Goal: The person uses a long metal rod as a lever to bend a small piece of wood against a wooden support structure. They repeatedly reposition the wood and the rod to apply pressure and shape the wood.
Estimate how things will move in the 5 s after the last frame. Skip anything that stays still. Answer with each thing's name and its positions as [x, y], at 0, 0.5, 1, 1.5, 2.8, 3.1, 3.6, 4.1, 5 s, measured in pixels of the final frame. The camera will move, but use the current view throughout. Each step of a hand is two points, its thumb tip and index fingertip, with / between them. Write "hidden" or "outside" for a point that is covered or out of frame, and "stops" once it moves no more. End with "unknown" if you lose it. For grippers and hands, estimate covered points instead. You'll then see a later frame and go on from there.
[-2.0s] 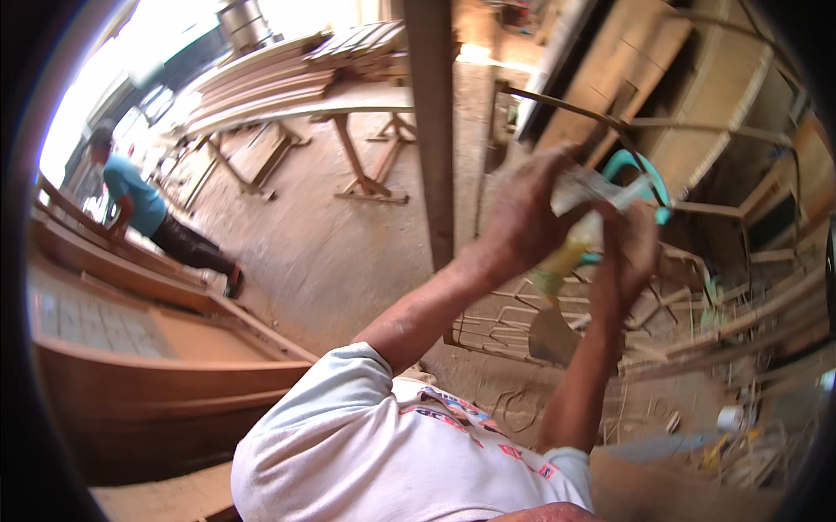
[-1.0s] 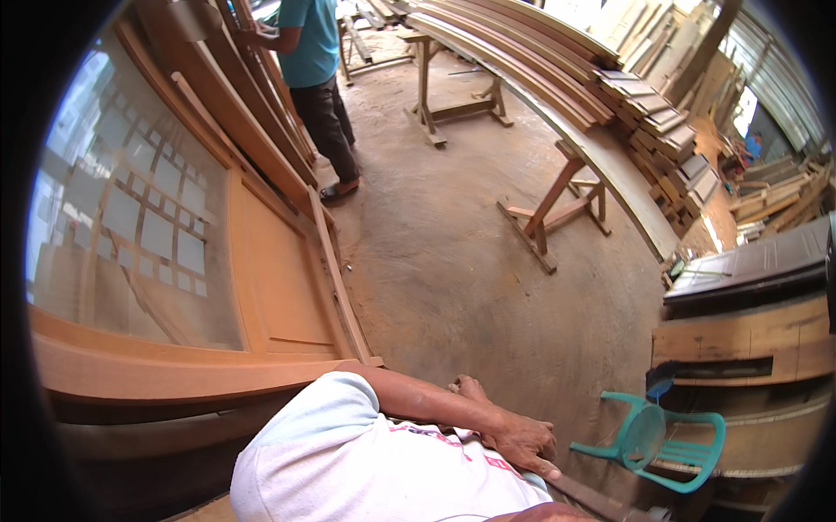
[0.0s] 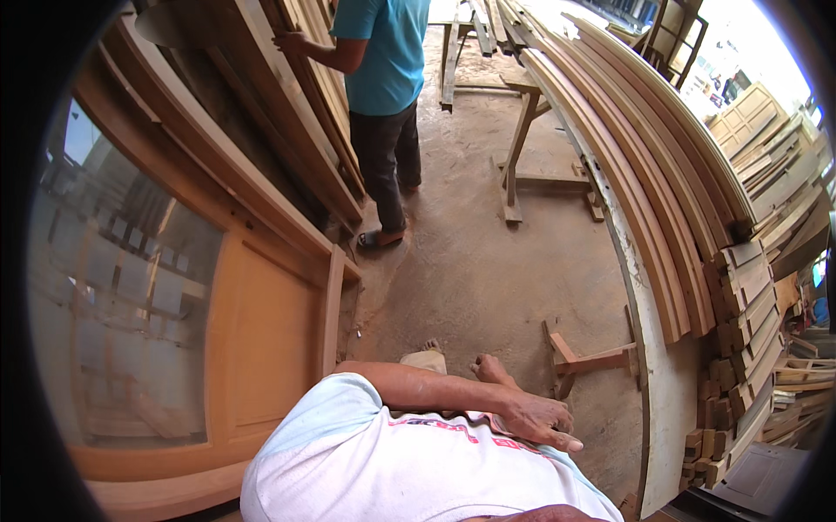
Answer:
long pale weathered wooden plank: [451, 59] [451, 59] [451, 59] [451, 46] [459, 41] [460, 41] [460, 38] [463, 31] [490, 73]
left hand: [572, 445]/[544, 440] [606, 260]/[586, 299] [458, 118]/[447, 120] [450, 115]/[434, 120] [470, 67]/[468, 70] [472, 64]/[469, 70] [471, 64]/[465, 74] [469, 65]/[464, 79] [435, 52]/[430, 62]
right hand: [470, 368]/[475, 366] [491, 289]/[494, 288] [518, 200]/[521, 205] [510, 166]/[513, 173] [489, 78]/[486, 86] [491, 72]/[488, 78] [475, 61]/[480, 68] [465, 63]/[471, 70] [480, 23]/[485, 26]

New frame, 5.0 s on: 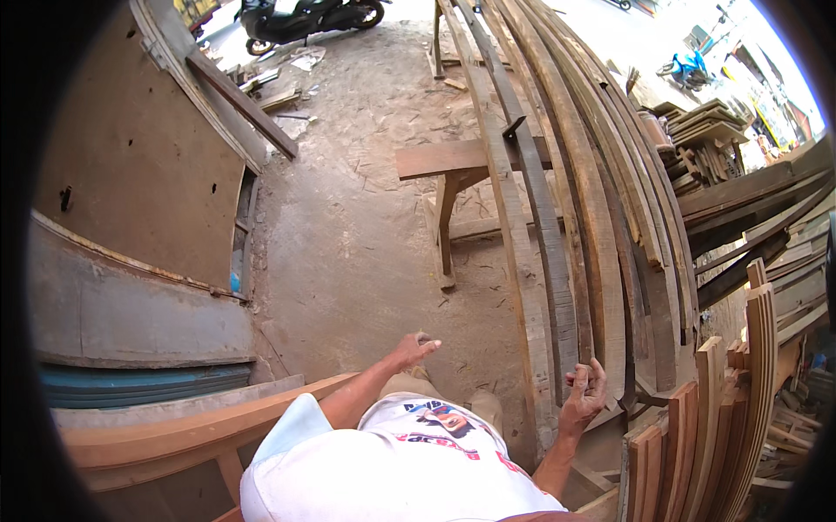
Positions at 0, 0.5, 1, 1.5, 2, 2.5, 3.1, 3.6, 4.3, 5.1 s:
long ribbed steel crowbar: [511, 132] [511, 132] [481, 138] [477, 137] [476, 115] [477, 101] [489, 46] outside outside [448, 9]
left hand: [440, 343]/[428, 340] [365, 286]/[358, 285] [306, 308]/[307, 317] [293, 179]/[292, 186] [330, 151]/[327, 155] [367, 124]/[364, 130] [396, 91]/[396, 95] [509, 61]/[522, 51] outside outside
right hand: [582, 370]/[590, 358] [517, 205]/[524, 202] [527, 125]/[541, 133] [535, 138]/[541, 149] [507, 115]/[511, 129] [500, 101]/[495, 112] [526, 42]/[516, 56] outside [479, 20]/[500, 25] [486, 63]/[481, 72]

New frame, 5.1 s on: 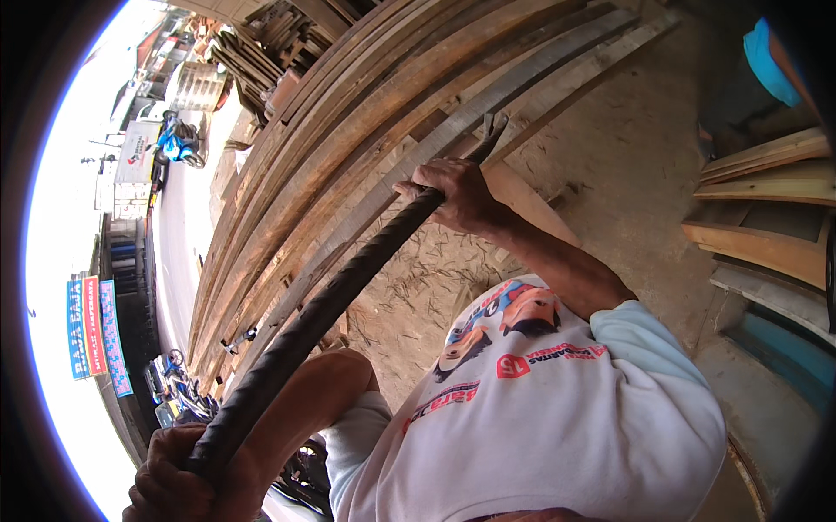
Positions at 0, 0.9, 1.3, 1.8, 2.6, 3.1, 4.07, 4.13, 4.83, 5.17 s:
long ribbed steel crowbar: [350, 281] [325, 260] [326, 300] [326, 300] [337, 310] [327, 309] [310, 302] [311, 304] [326, 332] [334, 331]
left hand: outside/[156, 516] [155, 423]/[158, 412] [187, 400]/[196, 406] [220, 391]/[233, 394] [275, 362]/[276, 361] [274, 354]/[275, 367] [263, 343]/[259, 346] [266, 342]/[262, 344] [297, 355]/[318, 342] [291, 354]/[309, 342]
right hand: [402, 192]/[425, 189] [408, 191]/[418, 173] [337, 286]/[320, 251] [354, 286]/[343, 272] [375, 285]/[349, 272] [368, 280]/[344, 265] [342, 265]/[350, 239] [344, 262]/[354, 237] [373, 326]/[379, 307] [462, 425]/[474, 423]

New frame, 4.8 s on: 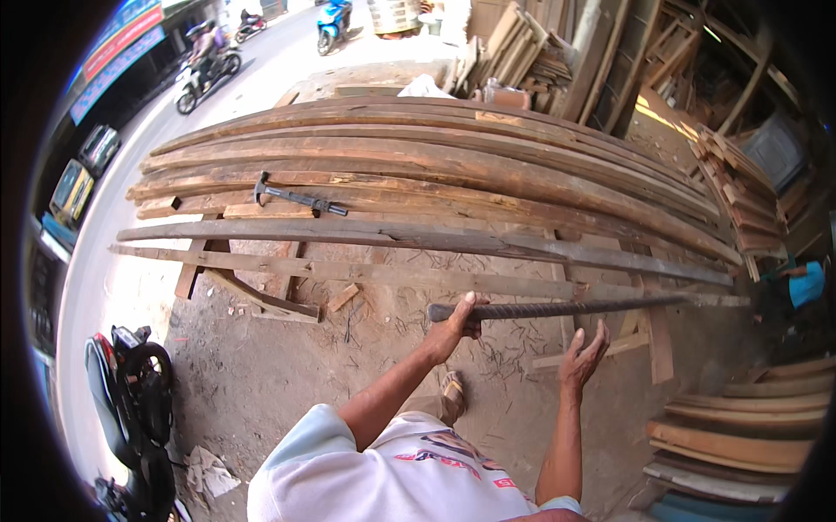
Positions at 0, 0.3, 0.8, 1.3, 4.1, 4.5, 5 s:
long ribbed steel crowbar: [575, 308] [581, 313] [578, 269] [501, 229] hidden [586, 221] [594, 235]
small wooden block: [344, 298] [344, 298] [344, 298] [344, 298] [381, 354] [443, 473] [452, 493]
left hand: [469, 298]/[487, 307] [471, 290]/[488, 299] [492, 247]/[505, 257] [476, 218]/[491, 212] [459, 153]/[481, 155] [461, 166]/[474, 167] [455, 176]/[472, 170]
right hand: [578, 337]/[598, 326] [447, 486]/[452, 490] [409, 499]/[405, 501] [384, 441]/[387, 447] [363, 355]/[371, 368] [418, 471]/[412, 480] [433, 488]/[433, 502]

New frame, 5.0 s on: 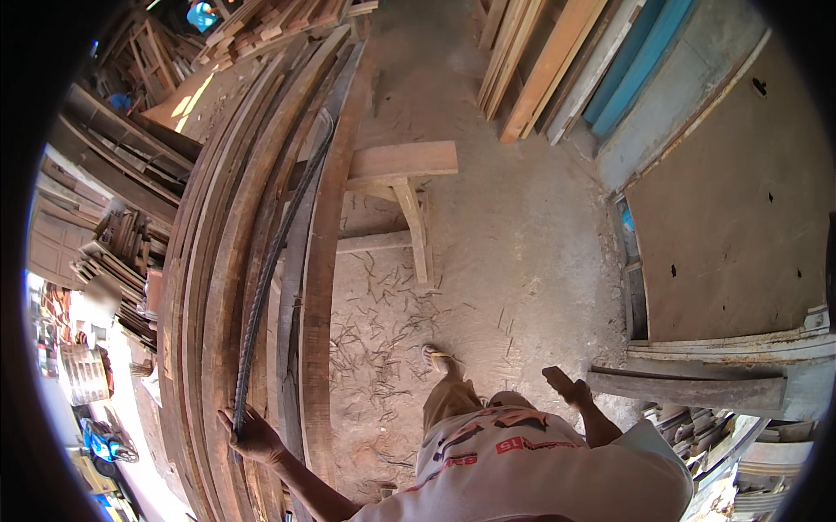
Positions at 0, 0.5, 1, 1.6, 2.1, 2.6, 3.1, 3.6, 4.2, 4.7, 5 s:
long ribbed steel crowbar: [274, 254] [323, 251] [342, 241] [306, 235] [263, 175] [274, 136] [273, 92] [282, 164] [287, 254] [399, 250] [435, 266]
small wooden block: [560, 384] [454, 172] [382, 138] [391, 127] [378, 109] [366, 115] [364, 127] [360, 119] [358, 118] [349, 115] [344, 125]
left hand: [229, 434]/[220, 407] [273, 461]/[272, 442] [305, 419]/[297, 395] [230, 404]/[221, 375] [63, 233]/[60, 232] [137, 147]/[175, 145] [162, 12]/[174, 56] [111, 179]/[150, 185] [207, 343]/[211, 325] [410, 390]/[414, 376] [474, 403]/[480, 391]
right hand: [555, 395]/[571, 390] [510, 229]/[525, 214] [413, 173]/[415, 151] [419, 134]/[428, 145] [375, 137]/[385, 114] [382, 156]/[381, 144] [380, 163]/[381, 146] [373, 145]/[375, 127] [372, 146]/[367, 121] [375, 138]/[355, 113] [374, 132]/[344, 119]

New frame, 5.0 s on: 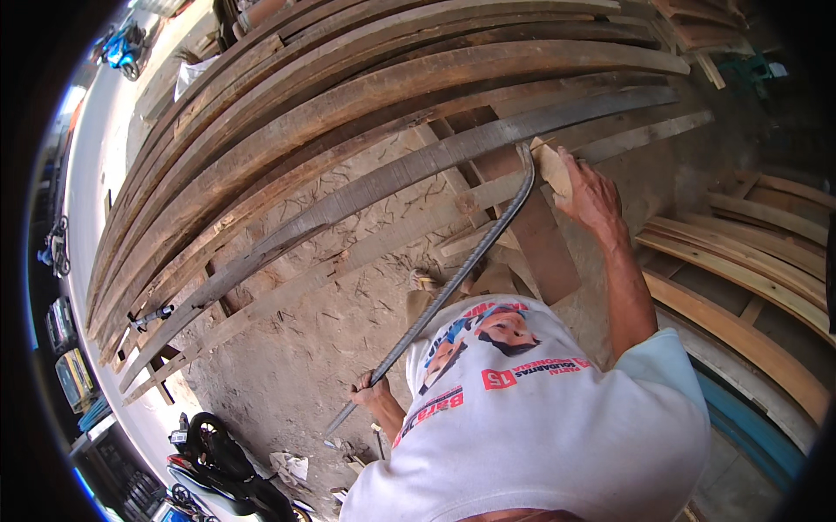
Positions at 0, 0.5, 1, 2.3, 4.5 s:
long ribbed steel crowbar: [451, 287] [440, 302] [434, 297] [626, 119] hidden
small wooden block: [553, 170] [537, 160] [499, 209] [642, 245] [628, 139]
left hand: [347, 386]/[358, 389] [373, 395]/[374, 389] [352, 389]/[359, 383] [647, 39]/[618, 110] unknown
right hand: [561, 200]/[566, 150] [522, 179]/[551, 149] [494, 215]/[509, 212] [646, 243]/[635, 243] [627, 153]/[636, 154]

